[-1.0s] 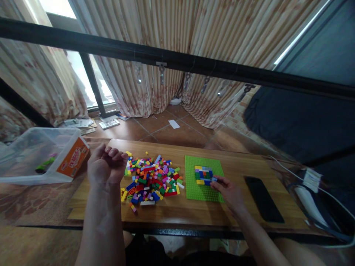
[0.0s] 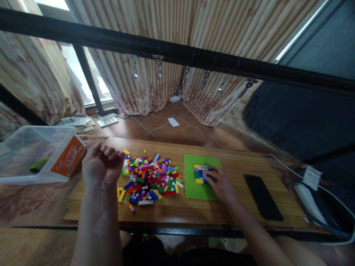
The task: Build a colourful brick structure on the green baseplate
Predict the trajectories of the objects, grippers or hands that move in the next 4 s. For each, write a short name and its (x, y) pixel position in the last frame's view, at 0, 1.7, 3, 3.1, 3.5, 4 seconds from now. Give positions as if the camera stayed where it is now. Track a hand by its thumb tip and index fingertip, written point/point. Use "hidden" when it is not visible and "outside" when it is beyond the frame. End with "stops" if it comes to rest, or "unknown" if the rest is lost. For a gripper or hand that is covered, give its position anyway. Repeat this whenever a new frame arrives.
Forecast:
light grey brick: (205, 171) (215, 180) stops
left hand: (102, 143)/(101, 153) (155, 149)/(151, 155) (198, 255)/(193, 216) (199, 254)/(194, 216) (200, 247)/(195, 219) (190, 228)/(194, 213)
right hand: (206, 176)/(204, 173) (218, 170)/(217, 163) (233, 203)/(228, 193) stops

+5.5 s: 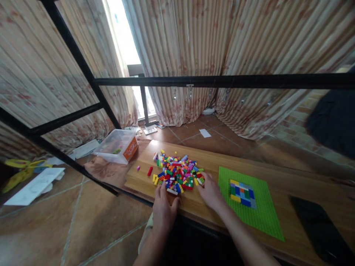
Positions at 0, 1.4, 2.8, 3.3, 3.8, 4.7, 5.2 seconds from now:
wide yellow brick: hidden hidden (197, 176) (279, 199) (251, 186) (231, 189) (231, 190)
left hand: (174, 197)/(165, 183) (157, 165)/(154, 160) (153, 164)/(153, 162) unknown
right hand: (200, 185)/(199, 173) (189, 167)/(190, 162) (200, 178)/(195, 172) (277, 204)/(271, 193) (250, 192)/(246, 183) (232, 197)/(227, 189) (227, 196)/(221, 188)

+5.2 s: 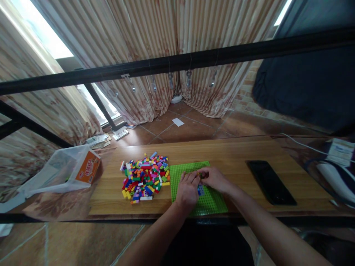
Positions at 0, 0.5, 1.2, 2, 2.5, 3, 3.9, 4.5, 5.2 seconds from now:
blue brick: hidden hidden hidden (163, 181) (180, 190) (186, 199) (178, 194) (186, 181) (195, 173)
narrow yellow brick: hidden hidden hidden hidden (184, 188) (193, 194) (211, 179) (221, 180) (232, 180)
left hand: (197, 184)/(203, 178) (196, 192)/(201, 179) (145, 204)/(142, 193) (166, 185)/(164, 176) (184, 197)/(180, 183) (187, 205)/(187, 193) (181, 199)/(179, 190) (185, 184)/(187, 181) (192, 176)/(196, 171)
right hand: (200, 182)/(194, 176) (203, 182)/(200, 175) (222, 188)/(224, 181) (225, 185)/(223, 181) (186, 192)/(184, 186) (194, 197)/(192, 191) (213, 181)/(213, 181) (223, 182)/(224, 182) (234, 181)/(235, 181)

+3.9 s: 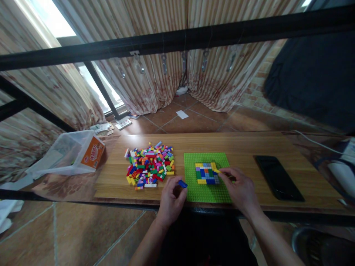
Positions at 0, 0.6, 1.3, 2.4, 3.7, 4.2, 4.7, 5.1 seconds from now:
blue brick: (183, 184) (192, 172) (199, 164) (196, 165) stops
narrow yellow brick: (217, 171) (228, 172) (238, 173) stops
left hand: (185, 189)/(184, 180) (190, 175)/(193, 171) (197, 167)/(201, 163) (200, 171)/(197, 162) (198, 165)/(200, 164) (199, 170)/(200, 165) stops
right hand: (220, 173)/(219, 173) (230, 174)/(230, 174) (240, 174)/(241, 175) (238, 175)/(238, 173) stops

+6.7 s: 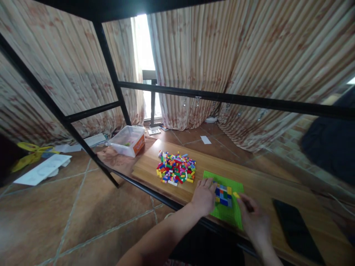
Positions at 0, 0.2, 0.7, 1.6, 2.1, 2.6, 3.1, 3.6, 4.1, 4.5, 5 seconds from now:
narrow yellow brick: (236, 195) (208, 195) (185, 184) hidden hidden hidden hidden hidden hidden hidden hidden
long white brick: (172, 183) (172, 183) (172, 183) (175, 184) (179, 185) stops
dark green brick: hidden hidden hidden hidden hidden hidden (182, 169) (214, 194) (221, 183) stops
left hand: (215, 196)/(217, 186) (194, 200)/(199, 193) (166, 189)/(168, 183) (170, 184)/(173, 178) (166, 179)/(168, 174) (168, 166)/(170, 164) (181, 171)/(181, 169) (210, 196)/(214, 193) (214, 178)/(218, 174) (218, 182)/(221, 178) (219, 183)/(221, 179)
right hand: (239, 200)/(238, 197) (211, 197)/(209, 194) (186, 184)/(183, 183) (179, 184)/(177, 188) (182, 187)/(181, 188) (185, 187)/(182, 187) (193, 183)/(190, 181) (219, 197)/(215, 192) (226, 185)/(223, 182) stops

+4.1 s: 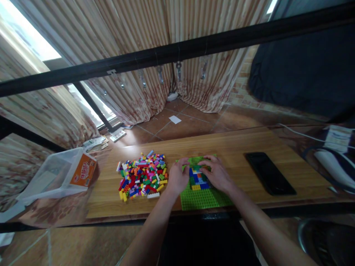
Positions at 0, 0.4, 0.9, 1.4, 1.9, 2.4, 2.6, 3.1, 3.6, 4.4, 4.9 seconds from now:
left hand: (187, 167)/(189, 160) (193, 168)/(195, 161) (194, 168)/(195, 162) (194, 169)/(195, 163) (193, 169)/(196, 162) (193, 170)/(194, 161) (193, 170)/(194, 161) (191, 169)/(196, 162) (186, 182)/(188, 171) (196, 185)/(197, 171) (196, 183)/(197, 171)
right hand: (201, 168)/(197, 165) (201, 170)/(197, 166) (200, 168)/(198, 167) (200, 168)/(198, 168) (200, 168)/(198, 168) (199, 170)/(198, 169) (199, 169)/(199, 168) (212, 168)/(208, 167) (198, 168)/(195, 168) (197, 170)/(197, 172) (197, 170)/(199, 173)

